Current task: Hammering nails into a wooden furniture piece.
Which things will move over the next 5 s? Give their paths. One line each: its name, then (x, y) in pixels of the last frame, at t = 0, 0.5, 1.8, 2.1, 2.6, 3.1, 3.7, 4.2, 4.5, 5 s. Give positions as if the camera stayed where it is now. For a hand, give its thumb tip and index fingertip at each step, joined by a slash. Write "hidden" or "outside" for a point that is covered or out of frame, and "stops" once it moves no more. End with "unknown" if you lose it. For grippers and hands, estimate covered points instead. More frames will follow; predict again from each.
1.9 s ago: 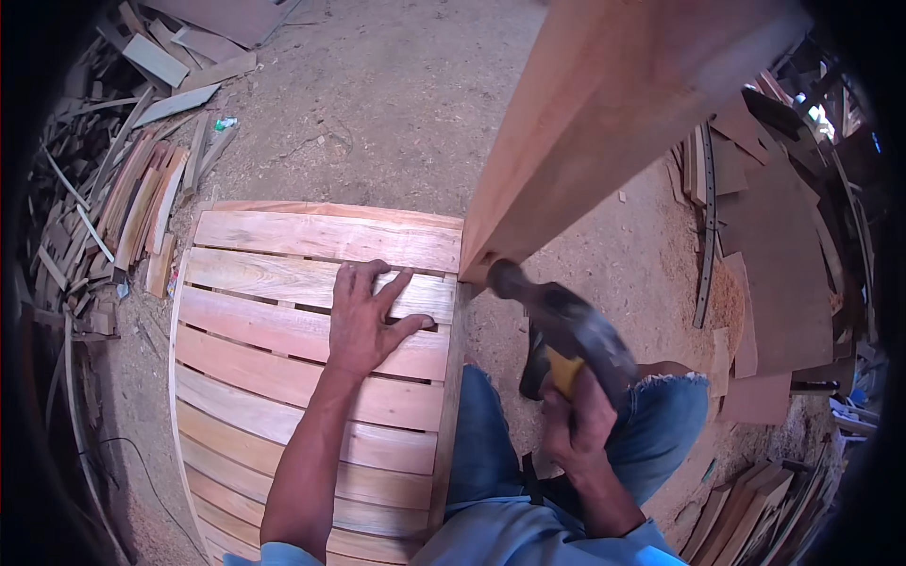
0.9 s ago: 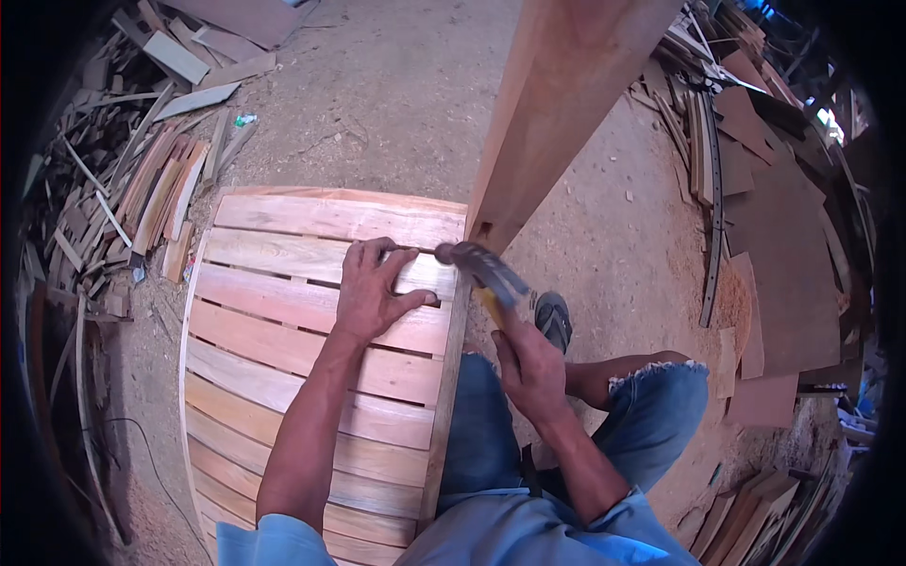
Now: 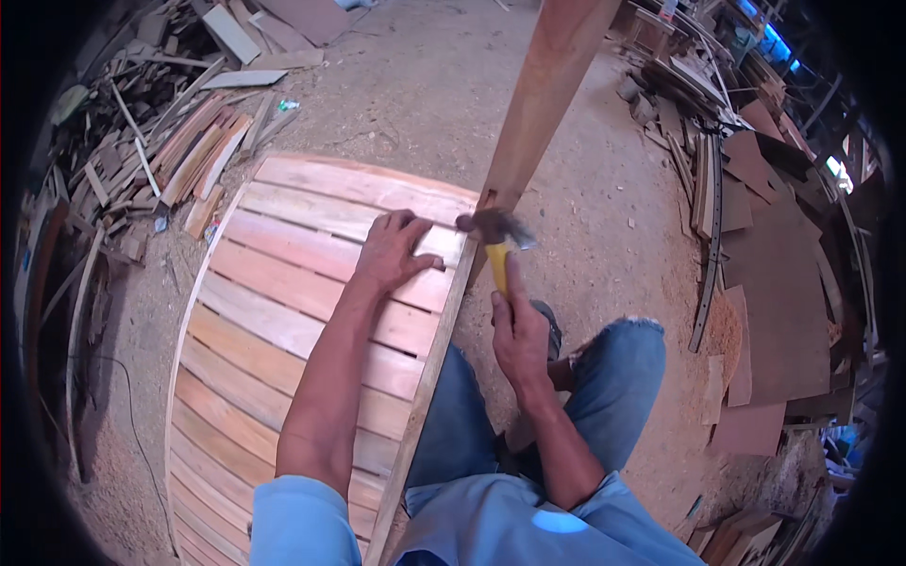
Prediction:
claw hammer with yellow and black handle: (498, 259) (454, 304) (429, 340) (486, 342) (497, 315) (484, 295) (495, 311) (508, 355) (503, 352) (492, 347)
left hand: (437, 263)/(426, 222) (278, 478)/(256, 468) (243, 525)/(239, 516) (338, 330)/(337, 315) (435, 289)/(435, 282) (437, 292)/(436, 283) (432, 308)/(435, 274) (405, 314)/(407, 264) stops
right hand: (494, 299)/(509, 257) (460, 335)/(464, 290) (443, 375)/(443, 337) (489, 379)/(505, 335) (497, 353)/(516, 312) (481, 341)/(489, 295) (493, 350)/(506, 306) (508, 385)/(523, 349) (503, 383)/(518, 343) (491, 376)/(502, 338)

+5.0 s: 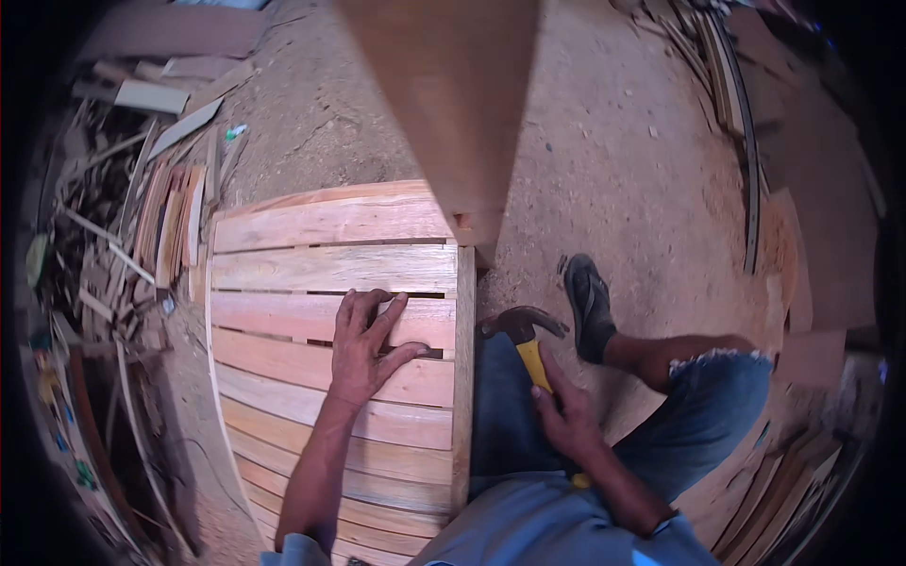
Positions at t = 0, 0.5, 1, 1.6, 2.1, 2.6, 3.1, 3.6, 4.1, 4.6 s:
claw hammer with yellow and black handle: (531, 358) (701, 414) (584, 398) (507, 343) (488, 328) (481, 319) (482, 316) (485, 302) (476, 313) (496, 315)
small metal nail: hidden hidden hidden hidden hidden hidden hidden hidden (342, 563) (422, 354)
left hand: (424, 350)/(401, 295) (427, 339)/(406, 291) (434, 337)/(410, 287) (428, 361)/(404, 311) (431, 377)/(410, 323) (422, 391)/(389, 338) outside (341, 563)/(338, 560) (333, 549)/(331, 546) (429, 361)/(427, 351)
right hand: (535, 392)/(540, 344) (626, 459)/(722, 366) (534, 412)/(558, 369) (515, 381)/(527, 331) (462, 363)/(500, 308) (447, 347)/(467, 328) (448, 341)/(475, 332) (454, 333)/(473, 317) (445, 351)/(463, 327) (487, 352)/(497, 311)

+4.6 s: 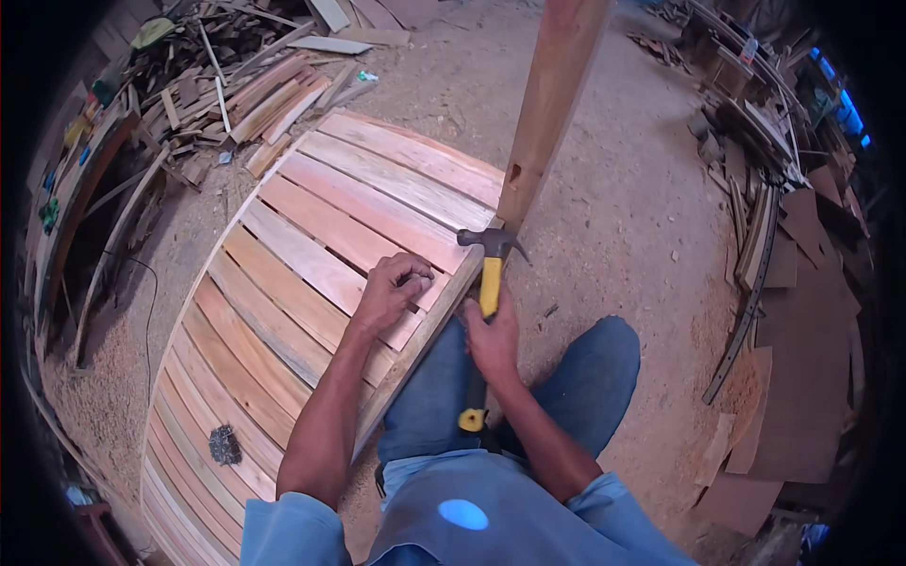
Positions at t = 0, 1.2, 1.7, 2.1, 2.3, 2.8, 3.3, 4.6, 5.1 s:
claw hammer with yellow and black handle: (491, 280) (506, 291) (560, 359) (574, 352) (576, 347) (580, 350) (591, 330) (593, 339) (570, 322)
left hand: (425, 283)/(428, 276) (432, 297)/(433, 264) (410, 314)/(414, 257) (410, 316)/(412, 260) (405, 314)/(406, 259) (412, 316)/(412, 259) (408, 316)/(412, 258) (411, 317)/(414, 258) (415, 315)/(418, 257)
right hand: (470, 303)/(493, 280) (509, 330)/(521, 278) (555, 382)/(573, 348) (570, 372)/(585, 343) (572, 367)/(584, 339) (575, 366)/(590, 339) (589, 345)/(594, 323) (588, 353)/(596, 329) (568, 340)/(571, 314)

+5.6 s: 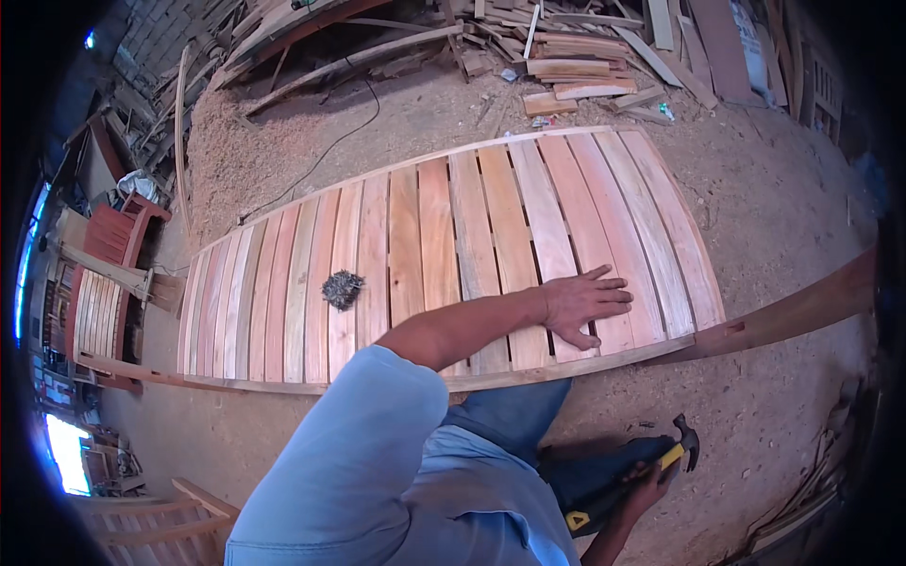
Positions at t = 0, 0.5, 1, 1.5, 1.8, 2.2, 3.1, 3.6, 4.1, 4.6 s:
claw hammer with yellow and black handle: (671, 457) (646, 448) (534, 376) (461, 383) (459, 384) (469, 383) (462, 380) (430, 387) (469, 385) (452, 385)
left hand: (592, 344)/(628, 306) (526, 318)/(534, 297) (328, 273)/(330, 272) (327, 271)/(328, 269) (329, 259)/(337, 260) (327, 265)/(330, 267) (412, 377)/(411, 372) (413, 381)/(411, 376) (412, 377)/(409, 371) (400, 375)/(401, 366)
right hand: (660, 462)/(678, 454) (628, 455)/(655, 447) (526, 402)/(536, 381) (468, 409)/(467, 373) (466, 410)/(466, 374) (476, 410)/(476, 376) (470, 409)/(469, 371) (448, 422)/(438, 381) (472, 419)/(470, 380) (467, 418)/(458, 377)

